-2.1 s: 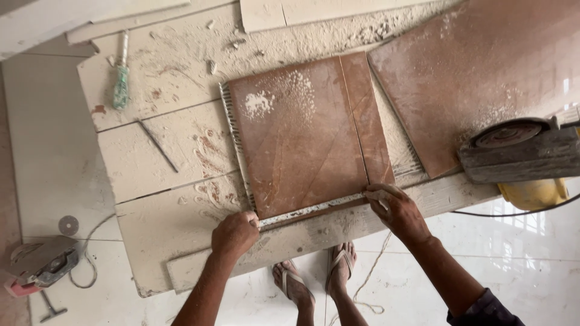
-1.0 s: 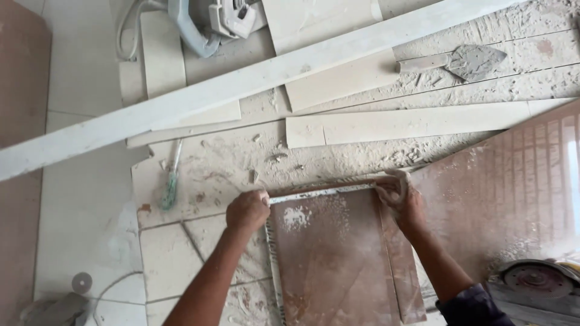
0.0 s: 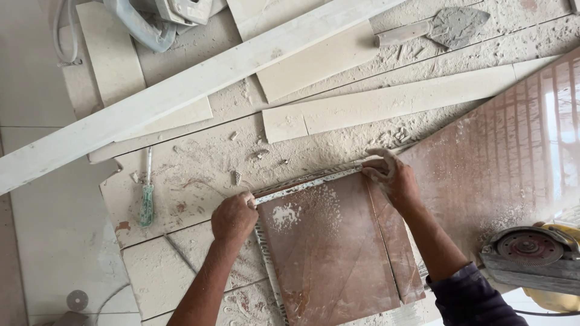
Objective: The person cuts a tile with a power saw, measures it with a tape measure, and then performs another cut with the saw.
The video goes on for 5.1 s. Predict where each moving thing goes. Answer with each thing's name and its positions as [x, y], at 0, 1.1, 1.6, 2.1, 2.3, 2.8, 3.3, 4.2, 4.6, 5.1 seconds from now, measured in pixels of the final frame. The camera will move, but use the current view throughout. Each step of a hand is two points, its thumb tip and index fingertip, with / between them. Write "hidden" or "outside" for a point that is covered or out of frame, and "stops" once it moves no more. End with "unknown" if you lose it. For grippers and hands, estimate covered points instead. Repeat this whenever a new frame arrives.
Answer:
white tape measure: [304, 186] [327, 290] [334, 323] outside [338, 324] outside outside [334, 325] [332, 319] [331, 325]
left hand: [251, 206]/[250, 206] [270, 306]/[272, 305] outside outside outside stops
right hand: [367, 171]/[369, 155] [390, 275]/[387, 267] [396, 314]/[393, 302] [402, 318]/[401, 304] [397, 318]/[395, 305] [396, 320]/[393, 311] [395, 316]/[392, 307] [397, 319]/[396, 310] [394, 308]/[391, 299] [392, 308]/[390, 302]

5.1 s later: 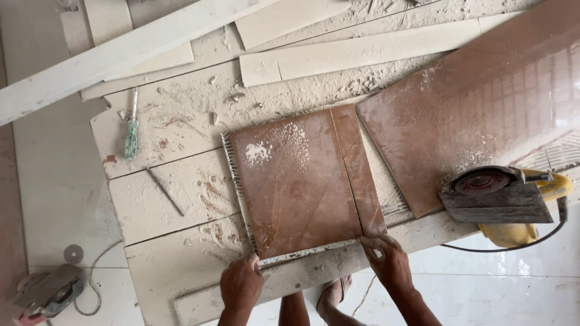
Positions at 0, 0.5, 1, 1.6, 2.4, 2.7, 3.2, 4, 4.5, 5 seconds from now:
white tape measure: [306, 253] [306, 249] [307, 247] [304, 230] [293, 219] [301, 235] [302, 256] [301, 249] [299, 237] [295, 218]
left hand: [257, 264]/[256, 262] [256, 265]/[256, 266] [256, 263]/[255, 262] [250, 244]/[252, 243] [242, 234]/[243, 235] [248, 246]/[248, 246] [250, 264]/[250, 264] [250, 261]/[250, 260] [246, 248]/[247, 250] [241, 233]/[243, 235]
right hand: [364, 241]/[363, 236] [363, 242]/[363, 234] [364, 239]/[363, 231] [356, 221]/[355, 213] [347, 210]/[347, 203] [358, 233]/[357, 229] [360, 253]/[361, 245] [358, 243]/[359, 239] [356, 227]/[355, 223] [352, 210]/[354, 209]

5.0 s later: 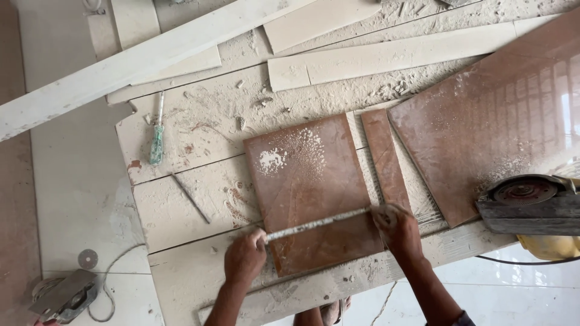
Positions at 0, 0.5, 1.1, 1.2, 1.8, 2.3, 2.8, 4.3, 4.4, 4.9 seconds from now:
white tape measure: [316, 224] [314, 211] [315, 201] [314, 201] [313, 201] [307, 190] [303, 180] [305, 189] [307, 201] [326, 264]
left hand: [262, 239]/[263, 241] [260, 226]/[260, 225] [261, 213]/[261, 212] [261, 213]/[261, 213] [259, 212]/[260, 214] [252, 204]/[253, 207] [249, 195]/[251, 198] [251, 203]/[251, 204] [254, 215]/[254, 216] [273, 282]/[273, 282]
right hand: [376, 215]/[377, 215] [372, 203]/[373, 199] [372, 196]/[373, 188] [371, 196]/[372, 188] [372, 195]/[373, 190] [365, 181]/[366, 179] [360, 168]/[362, 165] [365, 175]/[366, 176] [367, 187]/[369, 186] [387, 259]/[387, 258]

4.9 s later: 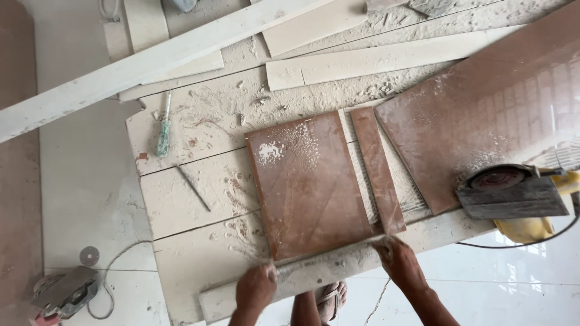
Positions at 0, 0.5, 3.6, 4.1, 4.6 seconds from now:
white tape measure: [322, 253] hidden [210, 196] stops
yellow power saw: [517, 199] [517, 199] hidden hidden [460, 231]
right hand: [378, 247]/[378, 246] [376, 260]/[381, 259] unknown

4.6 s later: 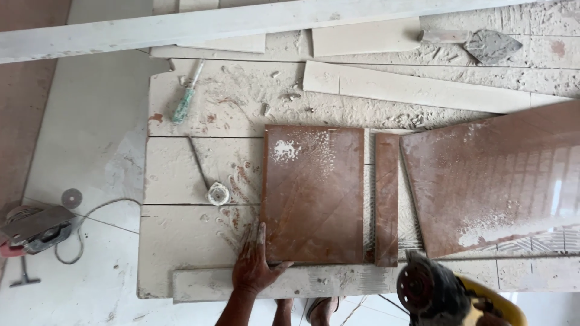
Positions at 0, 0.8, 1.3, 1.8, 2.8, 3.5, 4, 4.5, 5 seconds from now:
yellow power saw: [453, 296] [429, 161] [421, 155] [418, 156] [415, 163] [415, 171] [414, 175] [411, 183] [413, 186]
left hand: [291, 264]/[259, 224] [296, 264]/[264, 223] [297, 265]/[265, 223] [298, 265]/[265, 225] [299, 265]/[267, 224] [299, 263]/[268, 222] [299, 261]/[270, 220] [297, 261]/[283, 224] [297, 260]/[283, 224]
right hand: [520, 308]/[513, 298] [429, 166]/[435, 167] [418, 158]/[424, 158] [415, 155]/[423, 155] [413, 163]/[417, 161] [411, 170]/[416, 169] [412, 174]/[416, 174] [410, 184]/[416, 184] [411, 185]/[416, 186]

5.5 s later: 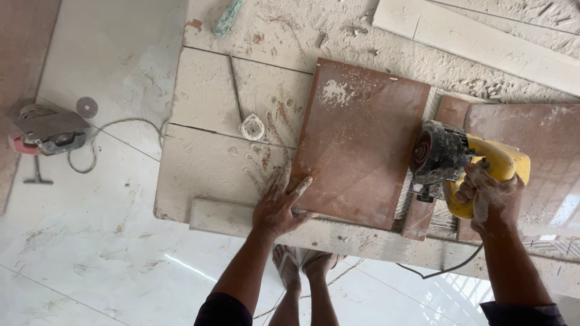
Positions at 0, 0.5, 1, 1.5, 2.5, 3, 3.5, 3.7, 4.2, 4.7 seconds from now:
yellow power saw: [468, 165] [466, 168] [465, 169] [466, 170] [464, 173] [463, 177] [462, 179] [462, 181] [460, 186] [459, 190]
right hand: [468, 165]/[474, 167] [466, 170]/[474, 171] [466, 173]/[471, 174] [466, 174]/[472, 175] [464, 177]/[472, 177] [463, 181]/[470, 182] [463, 184]/[469, 184] [462, 186]/[468, 187] [460, 192]/[467, 193] [459, 196]/[465, 197]

